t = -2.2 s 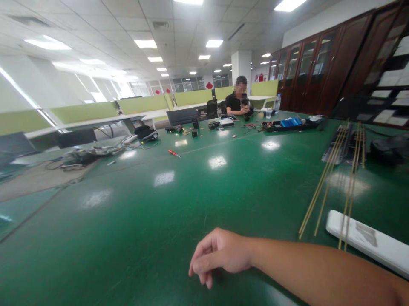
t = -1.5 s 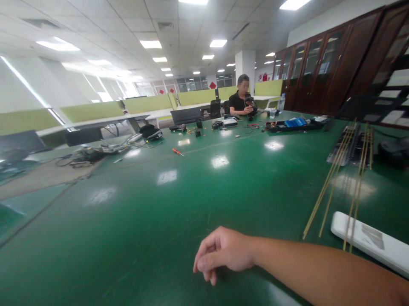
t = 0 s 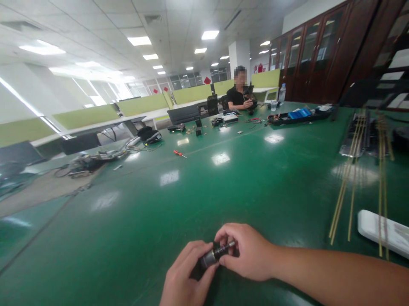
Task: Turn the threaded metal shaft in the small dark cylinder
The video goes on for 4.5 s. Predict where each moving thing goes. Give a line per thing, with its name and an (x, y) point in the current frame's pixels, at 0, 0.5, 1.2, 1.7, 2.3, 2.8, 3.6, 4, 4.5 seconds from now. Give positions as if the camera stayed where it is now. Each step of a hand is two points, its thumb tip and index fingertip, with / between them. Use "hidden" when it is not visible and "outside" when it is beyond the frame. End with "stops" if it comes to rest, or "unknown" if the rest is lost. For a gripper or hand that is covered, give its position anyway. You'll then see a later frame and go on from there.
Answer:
right hand: (225, 262)/(217, 248) (225, 261)/(218, 253) (224, 262)/(219, 256) (223, 258)/(219, 257) (224, 258)/(221, 257) stops

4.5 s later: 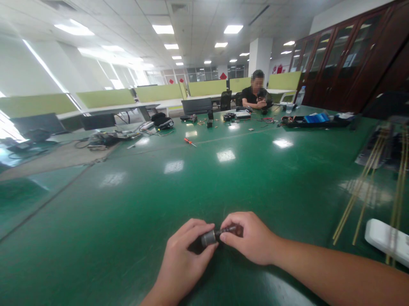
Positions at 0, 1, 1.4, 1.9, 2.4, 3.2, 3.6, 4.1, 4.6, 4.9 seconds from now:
right hand: (223, 239)/(221, 238) (224, 235)/(222, 235) (223, 235)/(223, 235) (223, 234)/(223, 234) (224, 235)/(223, 235) (224, 234)/(223, 235) (224, 233)/(224, 234) stops

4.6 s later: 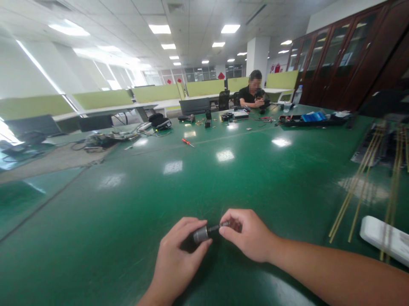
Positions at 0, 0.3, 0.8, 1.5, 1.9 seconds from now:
left hand: (207, 237)/(209, 226) (206, 237)/(208, 225) (207, 237)/(207, 225) (205, 234)/(201, 221) (205, 234)/(201, 221)
right hand: (221, 231)/(222, 232) (222, 229)/(222, 232) (222, 227)/(223, 230) (222, 223)/(224, 225) (223, 222)/(224, 224)

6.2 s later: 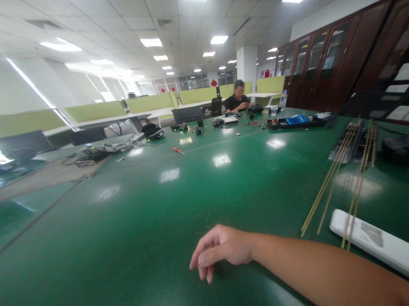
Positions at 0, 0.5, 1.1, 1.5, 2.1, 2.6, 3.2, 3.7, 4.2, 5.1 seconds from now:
small dark cylinder with threaded metal shaft: hidden (168, 247) (194, 245) (195, 243) (194, 246) stops
right hand: (198, 268)/(193, 271) (199, 256)/(199, 247) (206, 251)/(200, 236) (205, 250)/(200, 241) (201, 248)/(199, 246) stops

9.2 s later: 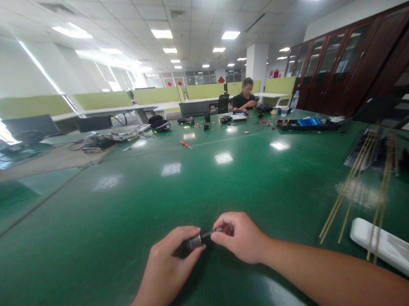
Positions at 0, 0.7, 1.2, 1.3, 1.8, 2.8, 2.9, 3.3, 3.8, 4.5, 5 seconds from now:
right hand: (213, 238)/(213, 237) (213, 238)/(213, 237) (213, 237)/(213, 237) (213, 237)/(213, 237) (213, 236)/(213, 236) (214, 235)/(213, 236) (214, 235)/(214, 236) (214, 234)/(214, 235) (215, 233)/(215, 234) stops

